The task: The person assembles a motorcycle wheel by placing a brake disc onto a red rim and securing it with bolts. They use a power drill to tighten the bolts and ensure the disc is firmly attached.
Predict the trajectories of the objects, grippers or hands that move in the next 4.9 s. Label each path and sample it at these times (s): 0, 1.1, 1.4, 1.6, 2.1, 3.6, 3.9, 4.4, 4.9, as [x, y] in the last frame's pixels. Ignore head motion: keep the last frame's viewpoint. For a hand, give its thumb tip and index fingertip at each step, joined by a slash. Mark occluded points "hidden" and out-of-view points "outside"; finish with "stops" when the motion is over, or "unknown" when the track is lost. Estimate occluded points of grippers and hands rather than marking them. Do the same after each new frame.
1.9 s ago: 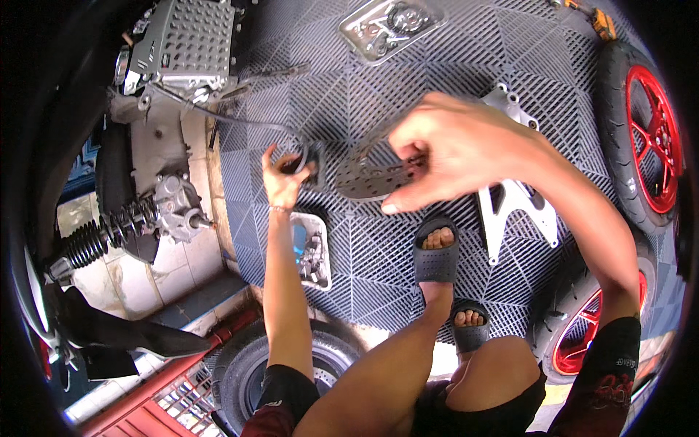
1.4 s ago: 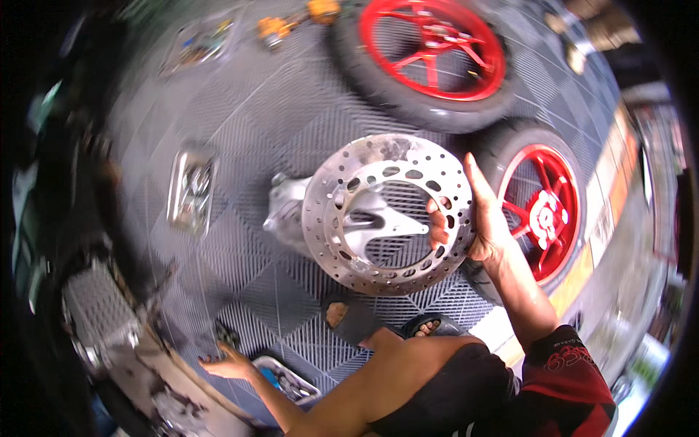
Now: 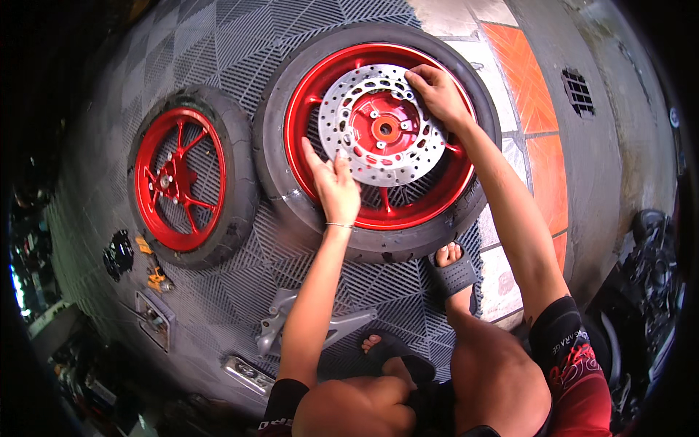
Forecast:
silver drilled brake disc: [382, 125] [381, 130] [381, 130] [379, 130] [380, 129] [388, 125] [422, 104] [421, 85] [432, 67]
left hand: [340, 152]/[301, 137] [333, 127]/[328, 108] [333, 130]/[330, 112] [331, 128]/[329, 112] [332, 125]/[333, 111] [341, 122]/[343, 109] [317, 168]/[307, 152] [277, 388]/[277, 400] [279, 348]/[263, 349]
right hand: [405, 73]/[403, 78] [435, 109]/[423, 116] [434, 109]/[423, 110] [431, 107]/[420, 108] [433, 108]/[422, 112] [441, 104]/[432, 115] [464, 105]/[465, 91] [449, 80]/[443, 82] [467, 85]/[457, 91]

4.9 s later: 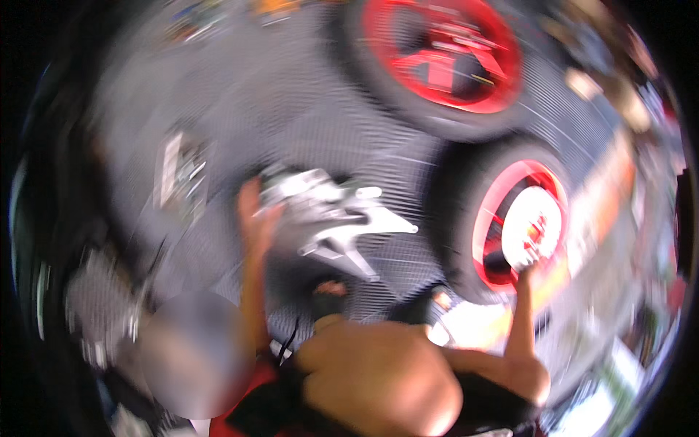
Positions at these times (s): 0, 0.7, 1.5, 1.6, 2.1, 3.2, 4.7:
silver drilled brake disc: [532, 227] [504, 210] [505, 221] [502, 217] [504, 219] [505, 219] [522, 223]
left hand: [268, 213]/[244, 192] [511, 186]/[513, 171] [511, 192]/[516, 175] [510, 191]/[515, 175] [513, 191]/[517, 177] [514, 190]/[516, 174] [237, 243]/[220, 236]
right hand: [531, 253]/[522, 247] [529, 230]/[520, 226] [532, 233]/[523, 231] [531, 233]/[522, 231] [531, 235]/[522, 231] [531, 234]/[521, 235] [395, 228]/[391, 213]

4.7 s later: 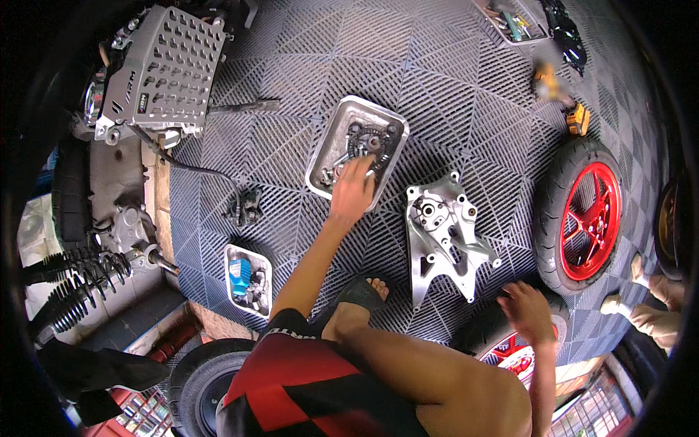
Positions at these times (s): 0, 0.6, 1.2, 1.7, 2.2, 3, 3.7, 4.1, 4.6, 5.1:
small steel bolt: hidden hidden [409, 228] [413, 239] [414, 233] hidden hidden hidden [517, 342] [523, 356]
left hand: [376, 178]/[373, 157] [342, 194]/[346, 164] [376, 146]/[368, 117] [386, 147]/[388, 116] [410, 201]/[398, 157] [364, 161]/[363, 133] [345, 146]/[354, 123] [385, 157]/[385, 131] [487, 365]/[476, 366] [512, 332]/[512, 348]
right hand: [505, 302]/[511, 291] [421, 255]/[428, 243] [412, 209]/[406, 209] [422, 218]/[407, 228] [435, 228]/[417, 228] [427, 286]/[414, 279] [532, 358]/[526, 359] [514, 357]/[510, 356] [516, 343]/[513, 340] [507, 374]/[521, 362]

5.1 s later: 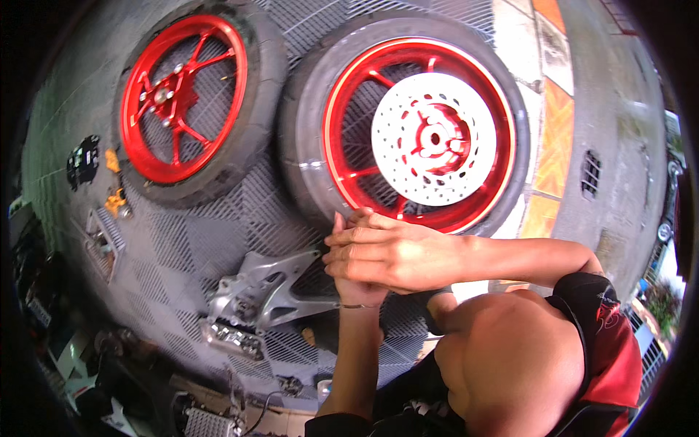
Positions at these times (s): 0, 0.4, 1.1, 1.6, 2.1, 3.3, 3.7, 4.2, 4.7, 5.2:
small steel bolt: [404, 151] [436, 120] [399, 125] [407, 124] hidden [405, 118] [401, 125] [403, 122] [407, 117] [410, 112]
left hand: [334, 221]/[365, 210] [364, 172]/[371, 158] [361, 181]/[351, 162] [378, 195]/[368, 181] [388, 191]/[375, 184] [387, 192]/[369, 181] [382, 170]/[372, 165] [407, 168]/[421, 152] [327, 158]/[325, 135] [333, 161]/[326, 138]
right hand: [370, 282]/[337, 269] [451, 122]/[447, 109] [421, 139]/[405, 126] [420, 131]/[410, 121] [419, 120]/[416, 113] [408, 126]/[408, 115] [418, 138]/[418, 130] [429, 204]/[421, 186] [474, 117]/[474, 106] [475, 117]/[471, 109]

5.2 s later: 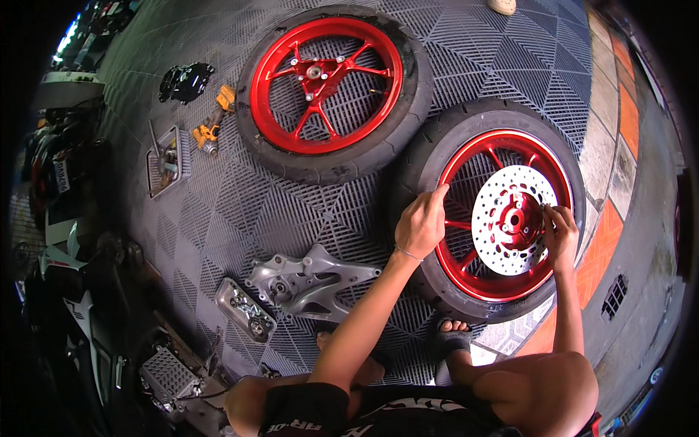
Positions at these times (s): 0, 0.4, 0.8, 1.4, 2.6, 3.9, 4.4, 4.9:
small steel bolt: hidden hidden hidden hidden [502, 275] [516, 254] stops
left hand: [440, 204]/[444, 183] [441, 203]/[444, 182] [441, 202]/[445, 182] [441, 202]/[445, 182] [496, 259]/[501, 242] [447, 197]/[445, 181] [451, 195]/[448, 179] [456, 202]/[448, 189]
right hand: [549, 215]/[548, 207] [548, 211]/[552, 212] [546, 202]/[554, 212] [548, 215]/[548, 208] [503, 284]/[510, 268] [523, 266]/[520, 255] [518, 263]/[523, 258] [526, 247]/[530, 246]

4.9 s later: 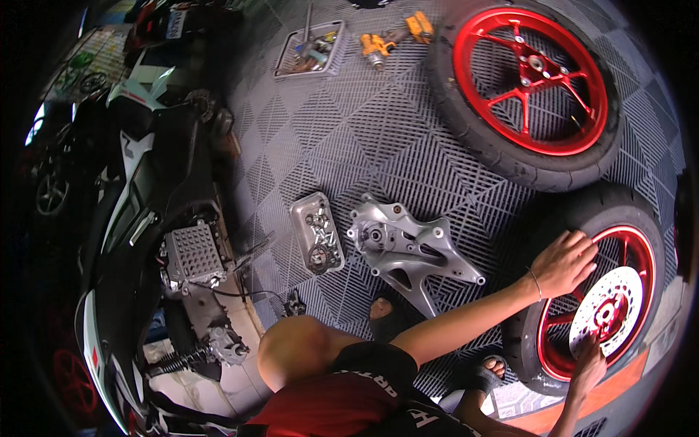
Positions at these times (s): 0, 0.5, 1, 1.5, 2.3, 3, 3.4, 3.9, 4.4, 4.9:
left hand: [592, 267]/[591, 251] [596, 269]/[598, 253] [590, 260]/[595, 245] [593, 265]/[595, 247] [590, 264]/[593, 247] [593, 261]/[596, 245] [598, 272]/[594, 255] [574, 300]/[565, 293] [234, 364]/[247, 357] [143, 279]/[160, 284]
right hand: [593, 339]/[595, 340] [592, 357]/[597, 349] [588, 358]/[596, 340] [588, 351]/[591, 352] [586, 349]/[590, 352] [588, 343]/[592, 351] [597, 343]/[599, 342] [580, 378]/[562, 396] [566, 350]/[509, 377] outside

